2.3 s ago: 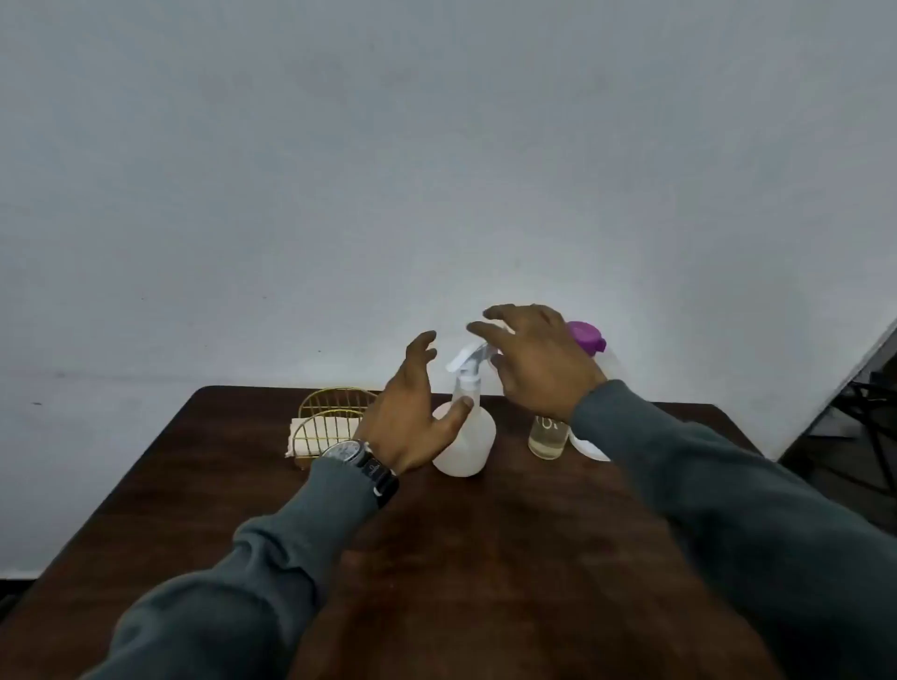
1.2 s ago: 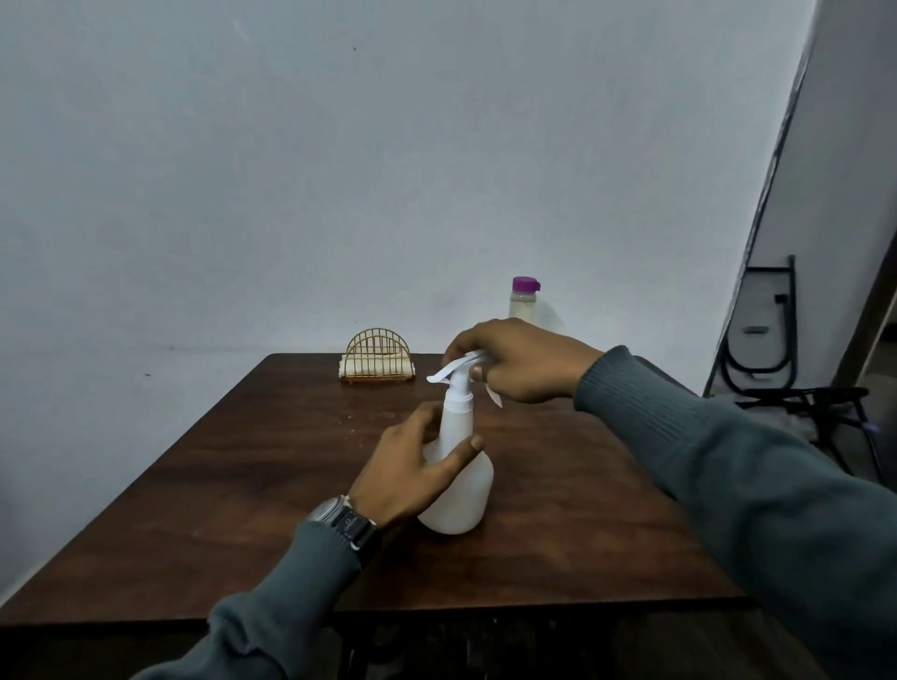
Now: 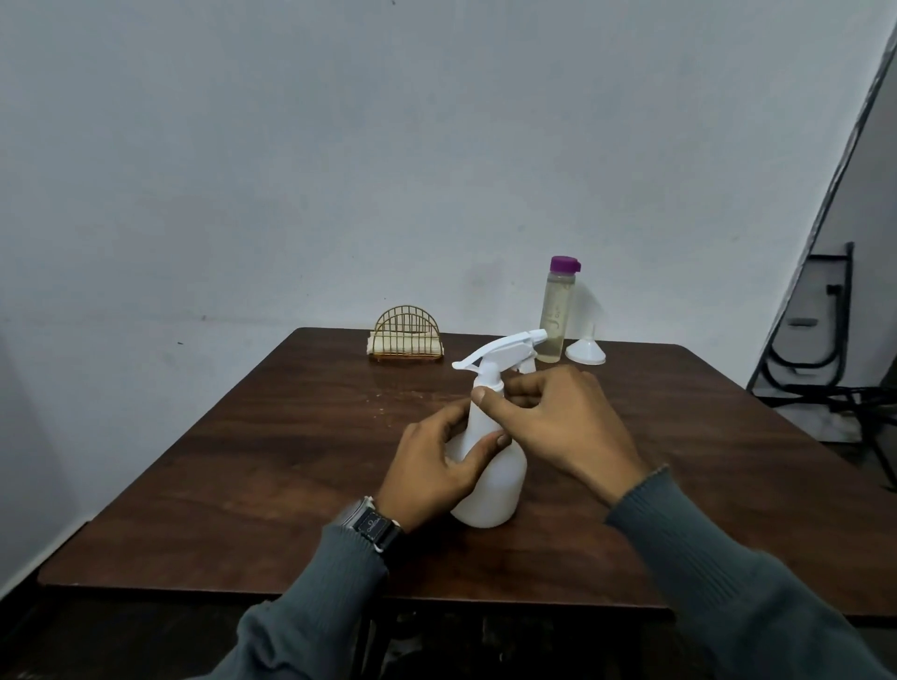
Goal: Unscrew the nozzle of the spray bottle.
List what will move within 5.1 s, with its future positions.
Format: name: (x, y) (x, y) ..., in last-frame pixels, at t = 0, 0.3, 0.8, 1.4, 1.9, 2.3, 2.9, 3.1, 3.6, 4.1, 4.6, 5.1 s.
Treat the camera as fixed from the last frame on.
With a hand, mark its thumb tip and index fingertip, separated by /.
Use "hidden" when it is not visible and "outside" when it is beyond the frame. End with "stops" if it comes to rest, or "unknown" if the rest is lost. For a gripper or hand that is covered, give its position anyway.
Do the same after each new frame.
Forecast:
white plastic spray bottle body: (486, 470) (487, 468) (487, 469) (488, 468) (487, 468) (488, 465) (438, 422) (428, 431) (423, 442) (388, 416) (351, 421) (390, 452)
white trigger spray nozzle with tube: (500, 352) (501, 353) (503, 352) (508, 346) (519, 337) (532, 315) (566, 300) (592, 294) (636, 287) (657, 297) (649, 321) (614, 299)
left hand: (503, 429)/(494, 398) (501, 431)/(493, 399) (506, 431)/(495, 397) (507, 429)/(498, 394) (505, 432)/(491, 394) (510, 430)/(488, 386) (469, 425)/(455, 367) (460, 431)/(446, 370) (458, 417)/(436, 363) (419, 415)/(404, 365) (382, 416)/(363, 373) (417, 413)/(385, 375)
right hand: (480, 387)/(493, 396) (510, 398)/(500, 385) (488, 389)/(490, 379) (486, 384)/(492, 406) (479, 371)/(491, 392) (501, 334)/(501, 361) (522, 322)/(516, 330) (550, 307)/(541, 313) (595, 288)/(576, 293) (617, 290)/(591, 293) (615, 309)/(598, 313) (581, 324)/(574, 313)

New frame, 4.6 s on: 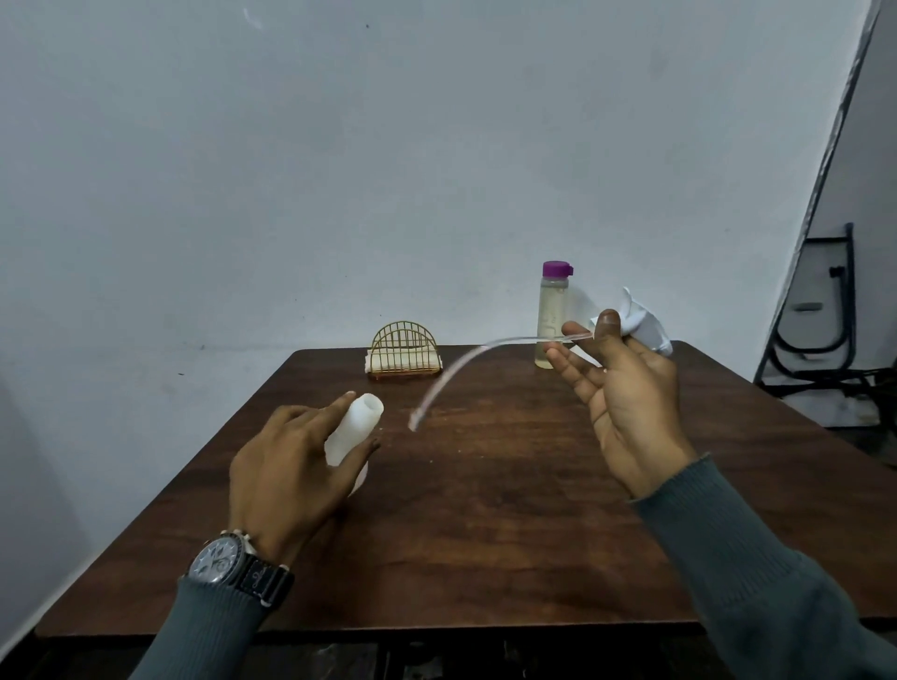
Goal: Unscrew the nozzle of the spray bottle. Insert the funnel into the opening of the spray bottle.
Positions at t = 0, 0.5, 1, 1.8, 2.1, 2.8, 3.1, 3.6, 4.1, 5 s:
white plastic spray bottle body: (345, 446) (387, 476) (449, 470) (456, 457) (455, 455) (452, 441) (451, 437) (451, 435) (463, 455) (471, 468)
white trigger spray nozzle with tube: (638, 325) (603, 304) (526, 395) (510, 435) stops
white plastic funnel: (579, 352) (579, 352) (579, 352) (579, 352) (576, 355) (570, 359) (567, 357) (564, 382) (491, 338) (461, 343)
left hand: (375, 440)/(354, 396) (409, 434)/(376, 397) (470, 437)/(439, 396) (470, 431)/(451, 388) (469, 431)/(448, 387) (461, 415)/(443, 379) (460, 410)/(442, 379) (460, 407)/(444, 379) (476, 426)/(457, 396) (484, 438)/(465, 405)
right hand: (604, 315)/(587, 320) (572, 331)/(564, 320) (550, 418)/(538, 408) (529, 436)/(521, 411) (532, 370)/(540, 347) (565, 349)/(576, 326) (569, 352)/(581, 346) (572, 359)/(570, 354) (511, 341)/(509, 328) (462, 387)/(451, 363)

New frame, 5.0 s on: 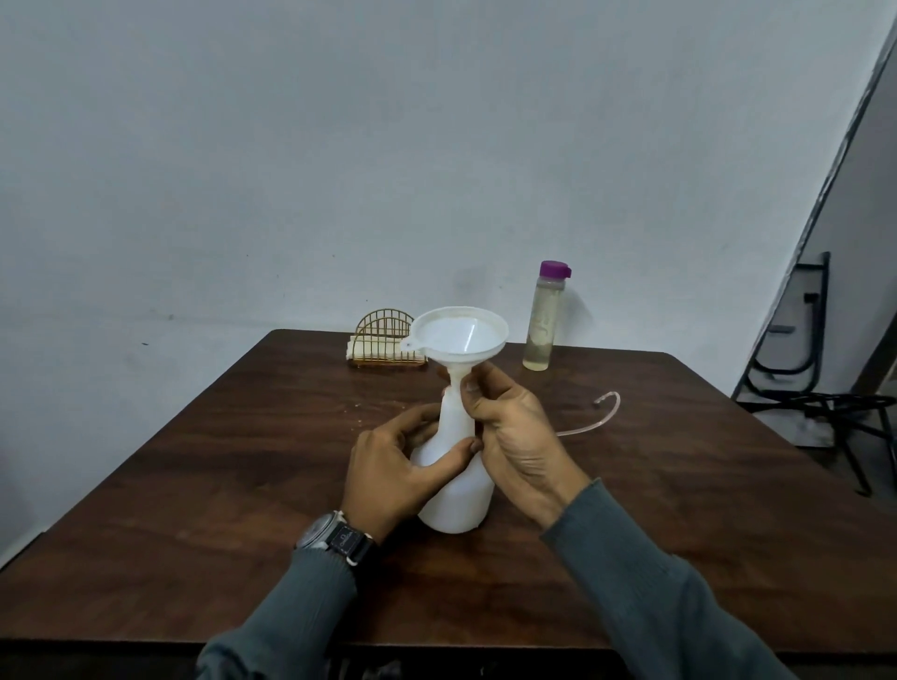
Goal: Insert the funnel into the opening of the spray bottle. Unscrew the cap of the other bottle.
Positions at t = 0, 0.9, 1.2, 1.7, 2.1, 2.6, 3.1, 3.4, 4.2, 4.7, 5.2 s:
clear bottle of yellowish liquid: (544, 322) (544, 322) (544, 322) (540, 319) (541, 323) (566, 288) (647, 397) (587, 520) (492, 530) (489, 519) (490, 522)
purple bottle cap: (554, 269) (554, 269) (554, 269) (549, 270) (553, 272) (600, 222) (688, 286) (616, 384) (508, 404) stops
left hand: (474, 443)/(455, 406) (477, 451)/(459, 401) (390, 378)/(414, 370) (403, 360)/(408, 353) (408, 367)/(410, 352) (392, 375)/(394, 352) (374, 374)/(389, 341) (444, 471)/(480, 411) (527, 537)/(472, 406) (520, 528)/(476, 399) (553, 533)/(500, 420)
right hand: (453, 387)/(444, 360) (505, 397)/(503, 343) (525, 352)/(541, 317) (526, 306)/(556, 256) (536, 309)/(547, 265) (563, 271)/(592, 205) (635, 379)/(675, 260) (571, 499)/(599, 348) (473, 469)/(505, 346) (489, 410)/(486, 354) (487, 413)/(470, 359)

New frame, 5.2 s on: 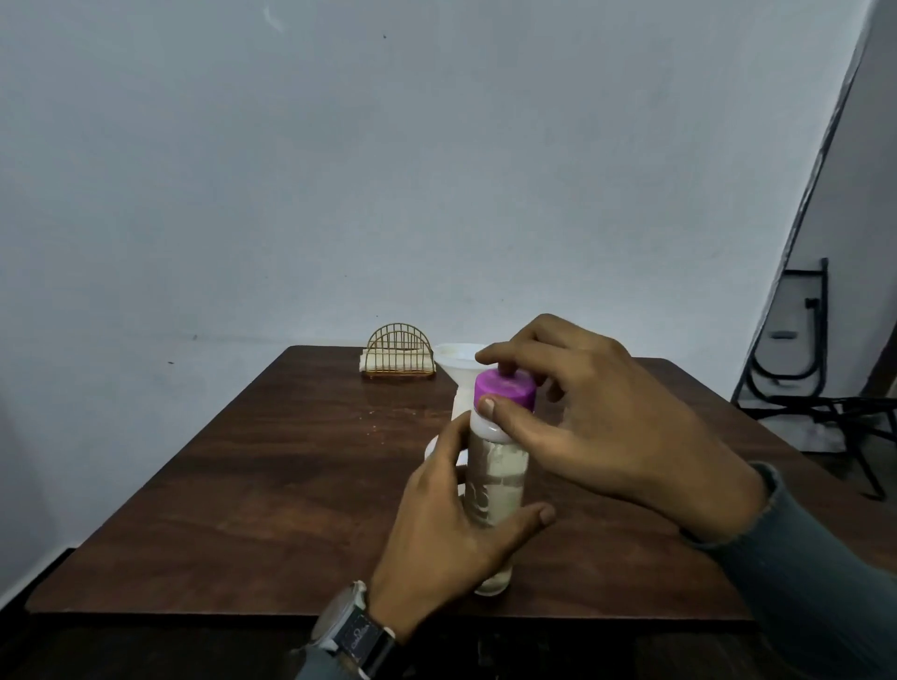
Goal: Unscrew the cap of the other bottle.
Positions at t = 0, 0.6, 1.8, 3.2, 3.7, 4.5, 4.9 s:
left hand: (549, 506)/(500, 412) (540, 499)/(491, 413) (533, 509)/(501, 443) (527, 507)/(504, 449) stops
right hand: (487, 400)/(473, 359) (509, 407)/(462, 377) (498, 400)/(456, 394) (479, 368)/(452, 349) (468, 361)/(470, 355) (460, 354)/(452, 361) (482, 380)/(449, 365)

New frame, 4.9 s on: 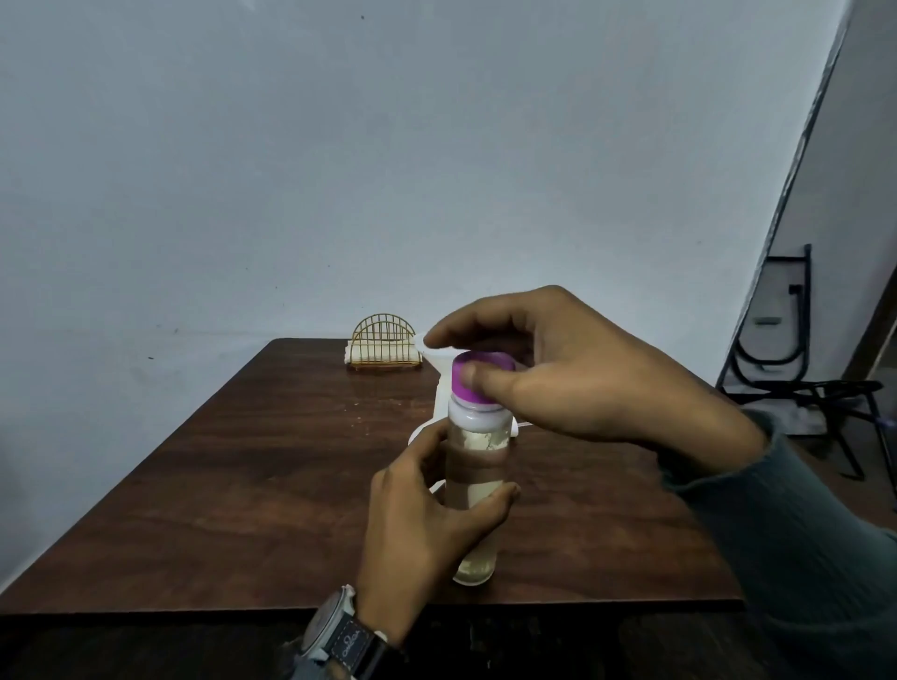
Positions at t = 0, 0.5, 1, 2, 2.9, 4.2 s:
right hand: (459, 364)/(425, 350) (466, 334)/(448, 342) (447, 359)/(443, 333) (435, 387)/(420, 337) (458, 371)/(430, 354) (451, 378)/(438, 338)

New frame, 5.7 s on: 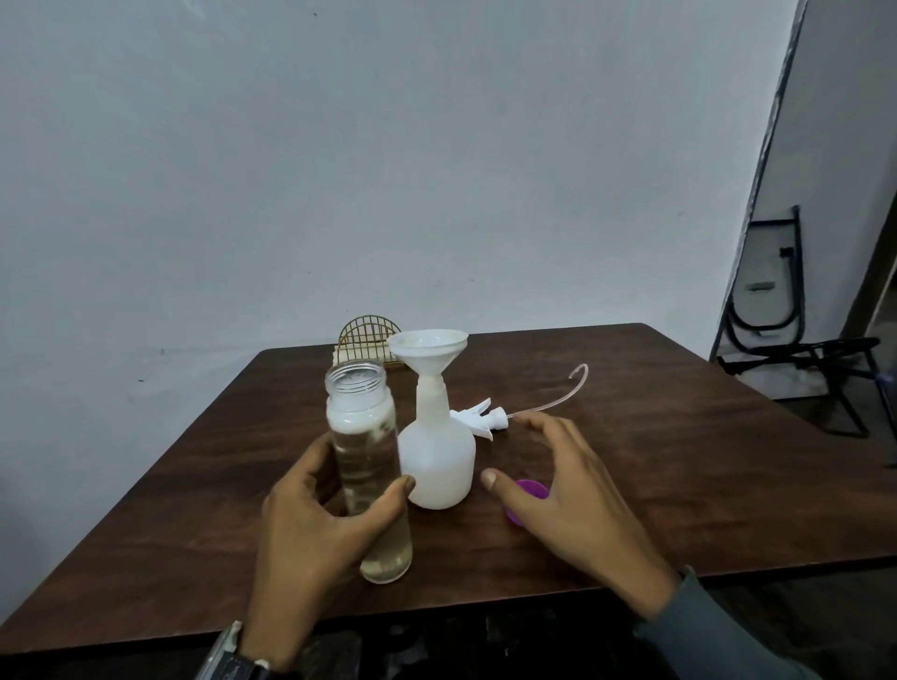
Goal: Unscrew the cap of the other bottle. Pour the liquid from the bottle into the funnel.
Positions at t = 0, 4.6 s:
clear bottle of yellowish liquid: (370, 472) (332, 344)
left hand: (418, 493)/(380, 439) (334, 388)/(334, 337)
right hand: (486, 475)/(509, 414) (411, 372)/(432, 313)

